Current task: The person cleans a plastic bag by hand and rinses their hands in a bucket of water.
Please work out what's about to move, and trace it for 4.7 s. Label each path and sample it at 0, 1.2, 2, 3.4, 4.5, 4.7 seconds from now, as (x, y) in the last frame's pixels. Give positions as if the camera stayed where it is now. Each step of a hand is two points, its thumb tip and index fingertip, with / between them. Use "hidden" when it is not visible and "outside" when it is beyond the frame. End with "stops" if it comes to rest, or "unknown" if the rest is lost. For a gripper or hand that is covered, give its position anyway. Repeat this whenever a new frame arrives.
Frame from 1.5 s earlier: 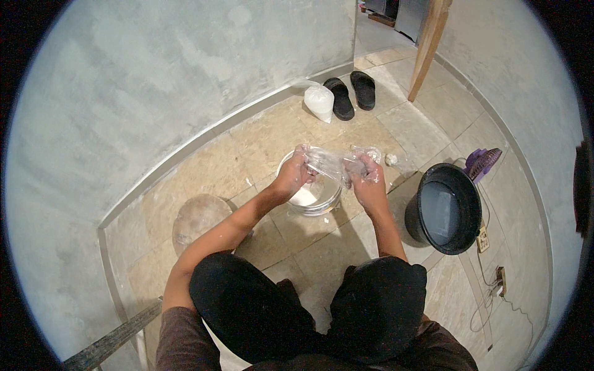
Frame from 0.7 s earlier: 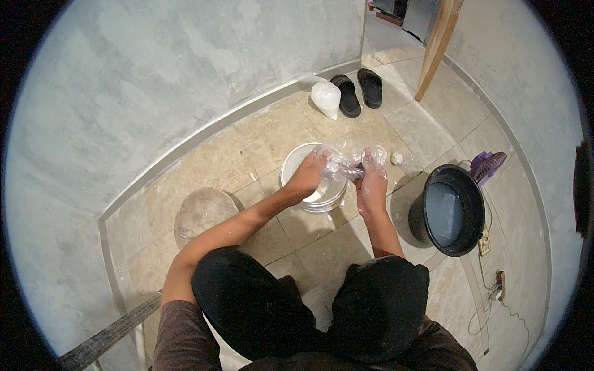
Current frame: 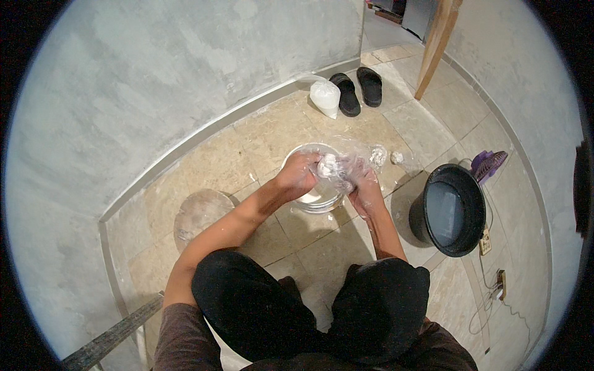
clear plastic bag with white residue: (335, 170) (319, 156) (337, 177) (339, 192) (330, 177) (335, 174)
left hand: (321, 161)/(333, 158) (300, 141)/(306, 143) (326, 159)/(330, 159) (335, 195)/(335, 206) (322, 172)/(324, 179) (323, 168)/(329, 171)
right hand: (350, 163)/(342, 156) (320, 176)/(335, 151) (330, 185)/(338, 169) (354, 171)/(358, 169) (338, 197)/(330, 184) (340, 187)/(336, 172)

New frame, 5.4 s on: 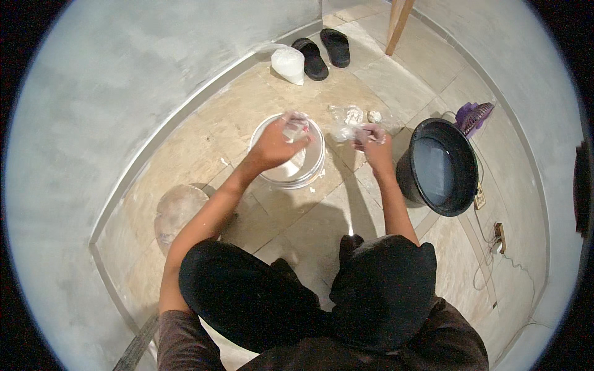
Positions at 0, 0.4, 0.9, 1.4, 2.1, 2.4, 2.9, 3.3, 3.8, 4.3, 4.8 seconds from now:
clear plastic bag with white residue: (353, 134) (366, 134) (358, 138) stops
left hand: (311, 139)/(302, 119) (290, 127)/(284, 103) (403, 103)/(411, 119) (416, 165)/(418, 162) (419, 158)/(416, 155) (409, 164)/(407, 164) (423, 160)/(418, 157) (416, 153)/(417, 150) (437, 145)/(434, 160) (438, 166)/(430, 162) (446, 167)/(441, 160)
right hand: (358, 132)/(359, 129) (365, 132)/(373, 126) (447, 129)/(436, 134) (423, 177)/(423, 179) (427, 162)/(427, 170) (420, 166)/(422, 171) (428, 165)/(430, 170) (427, 162)/(430, 169) (439, 159)/(438, 157) (454, 163)/(451, 165) (457, 168)/(461, 167)

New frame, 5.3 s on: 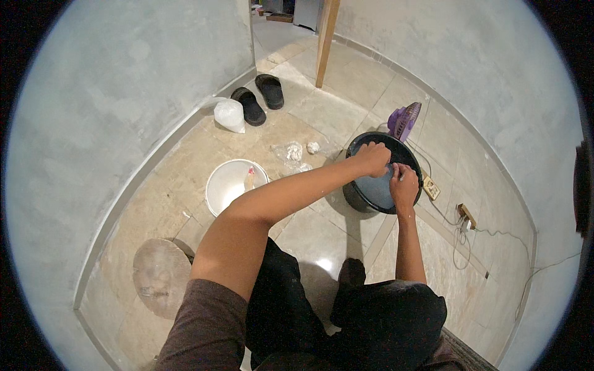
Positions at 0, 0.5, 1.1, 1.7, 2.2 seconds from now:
left hand: (384, 167)/(382, 163) (387, 165)/(389, 147) (393, 166)/(389, 162) (295, 130)/(288, 127) (224, 195)/(208, 189)
right hand: (397, 165)/(398, 166) (401, 165)/(404, 159) (398, 168)/(399, 168) (316, 121)/(312, 126) (259, 159)/(265, 149)

